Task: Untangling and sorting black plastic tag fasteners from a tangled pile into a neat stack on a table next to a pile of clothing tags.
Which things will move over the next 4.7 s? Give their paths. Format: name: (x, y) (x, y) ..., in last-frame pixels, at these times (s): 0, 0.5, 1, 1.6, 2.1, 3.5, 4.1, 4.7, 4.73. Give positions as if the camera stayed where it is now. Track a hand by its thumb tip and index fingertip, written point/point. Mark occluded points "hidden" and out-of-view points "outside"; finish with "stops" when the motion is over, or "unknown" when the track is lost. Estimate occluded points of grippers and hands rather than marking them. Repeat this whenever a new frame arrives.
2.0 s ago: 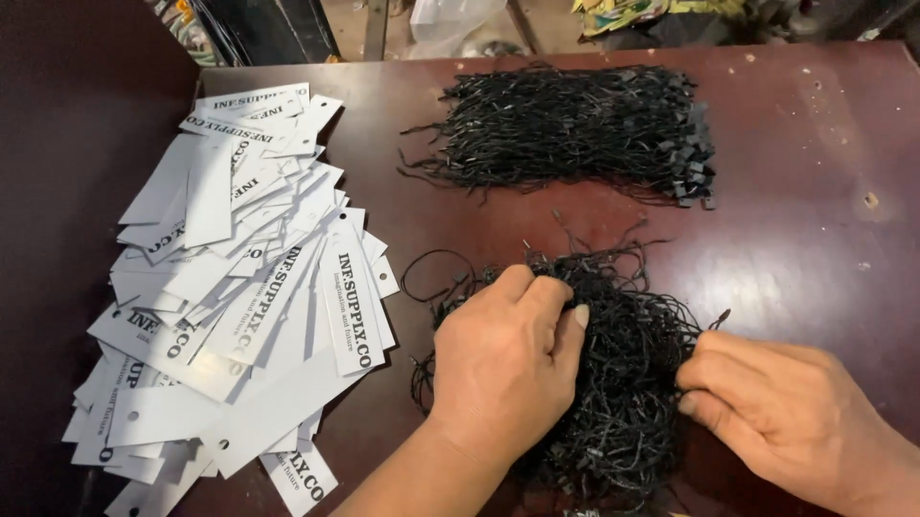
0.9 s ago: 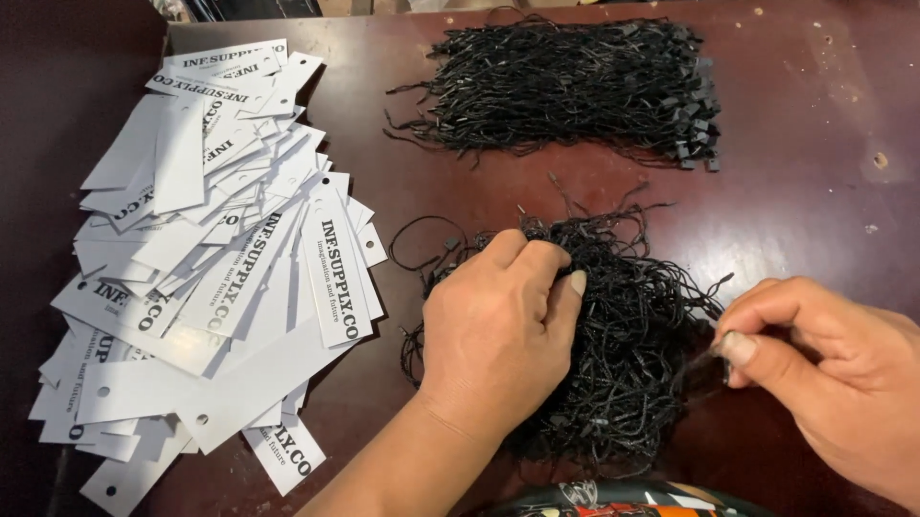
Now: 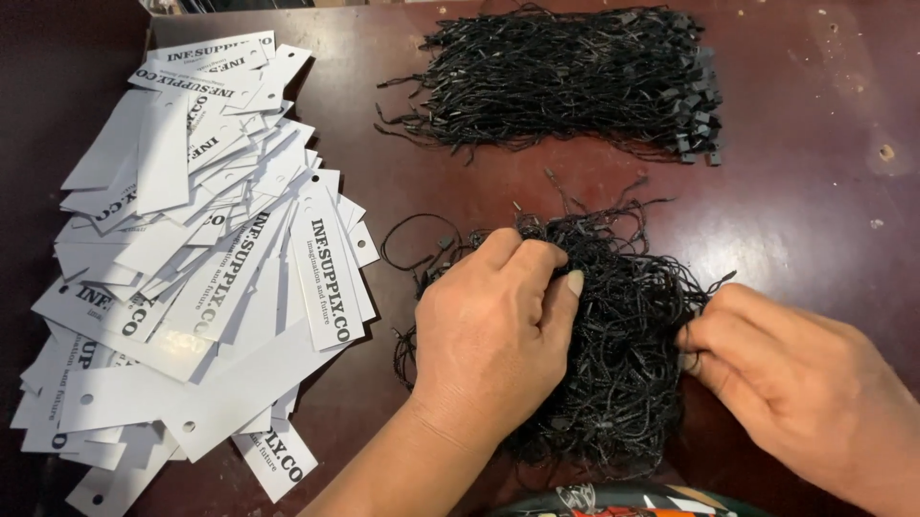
black string tag fastener: (684, 345) (674, 317) (710, 318) (721, 321) (716, 313) (683, 272) (661, 277) (649, 260) (649, 258)
left hand: (570, 273)/(557, 273) (570, 272)/(557, 274) (570, 273)/(556, 274) (569, 273)/(556, 273) (569, 272)/(556, 273) (687, 285)/(671, 308) (643, 249)/(641, 290) (639, 225)/(632, 285) (639, 227)/(628, 286)
right hand: (691, 351)/(684, 341) (696, 321)/(694, 312) (738, 293)/(722, 281) (760, 294)/(740, 276) (751, 293)/(742, 277) (694, 279)/(673, 245) (664, 280)/(678, 257) (661, 262)/(666, 247) (664, 261)/(668, 249)

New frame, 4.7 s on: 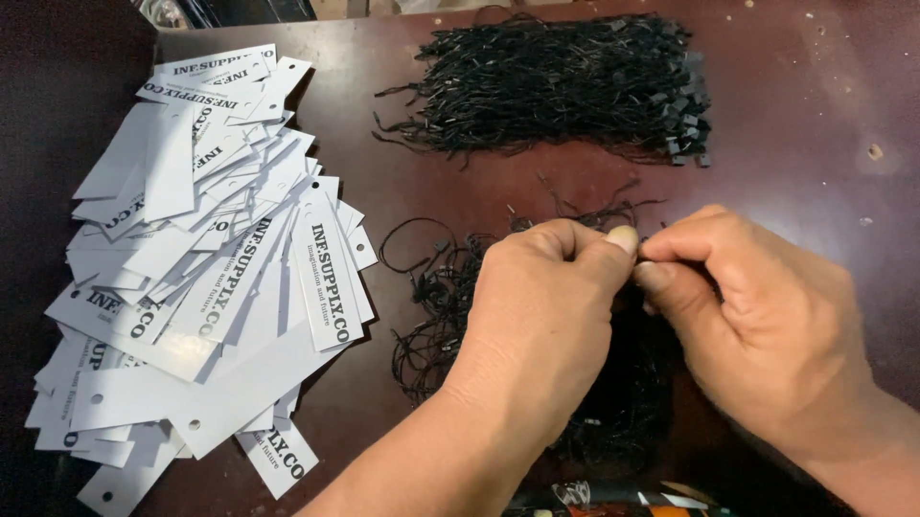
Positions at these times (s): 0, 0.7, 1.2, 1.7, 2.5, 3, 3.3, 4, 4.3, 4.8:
black string tag fastener: (637, 258) (699, 246) (724, 261) (729, 274) (772, 287) (570, 221) (569, 183) (566, 121) (563, 95) (561, 99)
left hand: (626, 228)/(616, 285) (674, 256)/(657, 302) (700, 314)/(710, 305) (745, 356)/(779, 321) (827, 438)/(807, 421) (429, 244)/(441, 251) (423, 188)/(400, 216) (402, 131)/(413, 137) (422, 95)/(396, 113) (413, 104)/(416, 109)
right hand: (651, 261)/(655, 250) (727, 184)/(717, 196) (719, 161)/(714, 173) (666, 225)/(657, 241) (693, 187)/(692, 206) (686, 198)/(697, 181) (701, 176)/(716, 157) (727, 93)/(735, 97) (711, 77)/(723, 71) (701, 81)/(705, 79)

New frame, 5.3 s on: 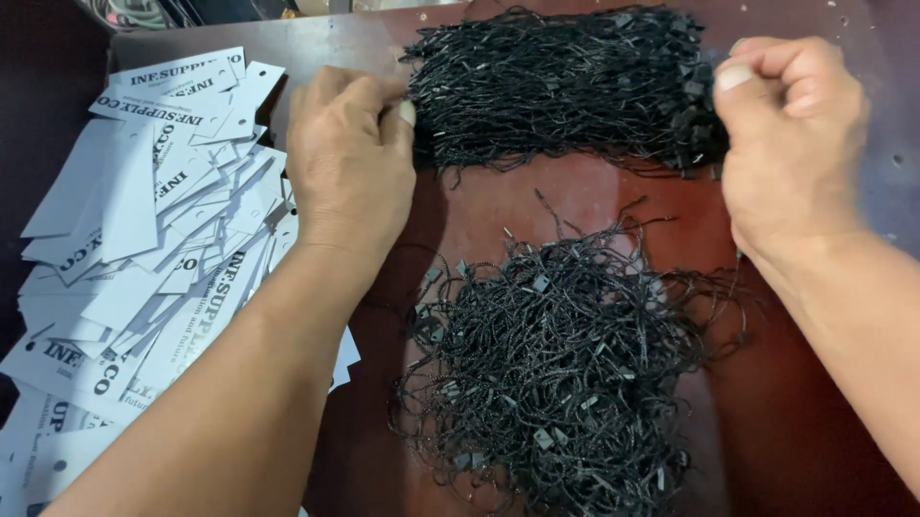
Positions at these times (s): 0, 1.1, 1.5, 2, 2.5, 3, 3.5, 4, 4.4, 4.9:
black string tag fastener: hidden (700, 300) (729, 334) (768, 294) (606, 174) (566, 96) (564, 107) (569, 101) hidden hidden
left hand: (400, 106)/(402, 92) (557, 298)/(537, 257) (734, 416)/(698, 277) (715, 428)/(719, 441) (418, 217)/(434, 232) (400, 110)/(402, 123) (408, 117)/(411, 131) (412, 119)/(411, 121) (486, 197)/(484, 177) (564, 318)/(553, 300)
right hand: (733, 74)/(733, 70) (723, 312)/(748, 318) (781, 337)/(760, 307) (835, 178)/(824, 143) (779, 145)/(790, 117) (725, 63)/(735, 61) (718, 76)/(726, 67) (726, 73)/(725, 69) (738, 238)/(724, 225) (700, 341)/(698, 312)

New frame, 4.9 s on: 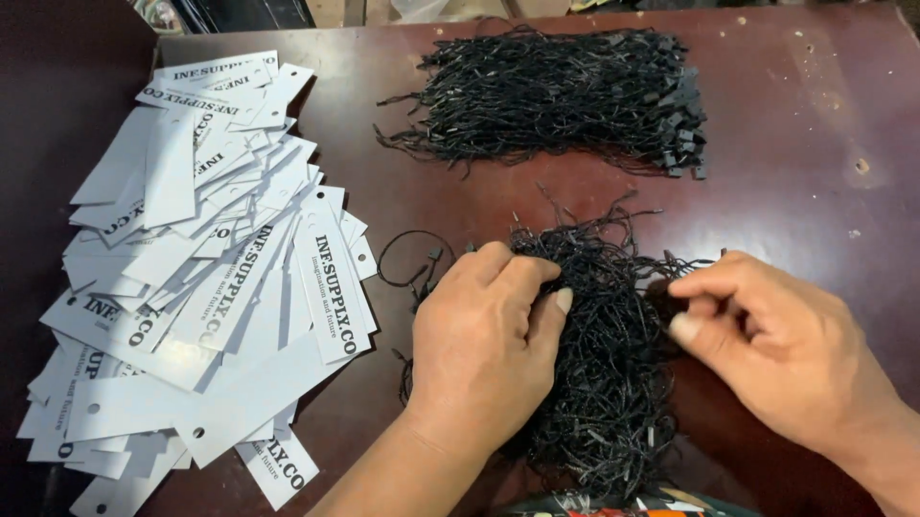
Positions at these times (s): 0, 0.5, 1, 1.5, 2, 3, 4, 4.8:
black string tag fastener: hidden hidden (661, 341) (691, 301) (713, 304) (695, 317) (750, 251) (685, 190)
left hand: (561, 291)/(550, 276) (559, 292)/(550, 279) (561, 289)/(551, 276) (565, 292)/(555, 275) (715, 326)/(695, 282) (608, 247)/(592, 274) (657, 331)/(621, 363) (498, 224)/(485, 225)
right hand: (685, 323)/(683, 298) (670, 343)/(663, 318) (666, 338)/(677, 336) (705, 289)/(678, 279) (724, 311)/(726, 287) (713, 321)/(686, 299) (822, 173)/(859, 146) (845, 113)/(846, 96)

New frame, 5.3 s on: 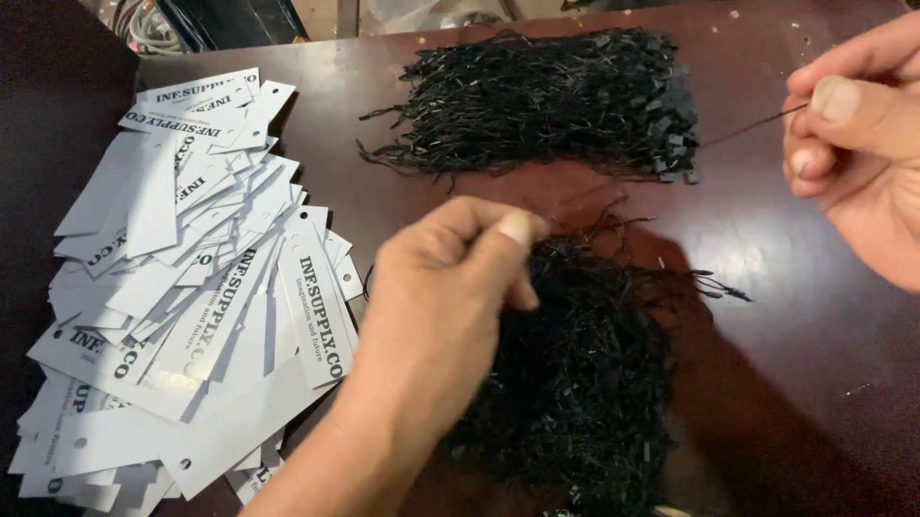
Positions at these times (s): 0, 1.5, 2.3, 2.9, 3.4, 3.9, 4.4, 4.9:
black string tag fastener: (676, 155) (549, 119) (564, 79) (560, 74) (565, 79) (562, 71) hidden hidden
left hand: (529, 220)/(545, 253) (405, 120)/(408, 127) (418, 87)/(422, 92) (417, 74)/(426, 84) (420, 90)/(429, 98) (420, 80)/(431, 92) (399, 61)/(410, 52) (535, 304)/(532, 266)
right hand: (808, 101)/(805, 85) (685, 102)/(693, 98) (706, 61)/(710, 60) (698, 58)/(701, 69) (703, 64)/(703, 58) (695, 52)/(695, 49) (726, 48)/(718, 35) (694, 295)/(689, 287)

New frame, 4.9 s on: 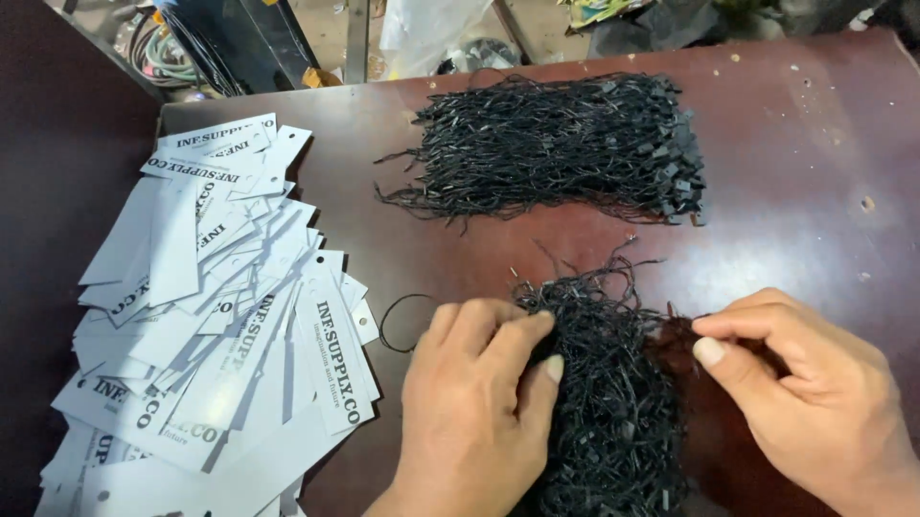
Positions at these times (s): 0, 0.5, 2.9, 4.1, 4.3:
black string tag fastener: hidden (661, 364) hidden (570, 79) (625, 133)
left hand: (551, 357)/(547, 319) (546, 360)/(544, 328) (643, 351)/(581, 244) (418, 88)/(442, 110) (597, 127)/(587, 163)
right hand: (705, 342)/(700, 334) (689, 360)/(679, 349) unknown

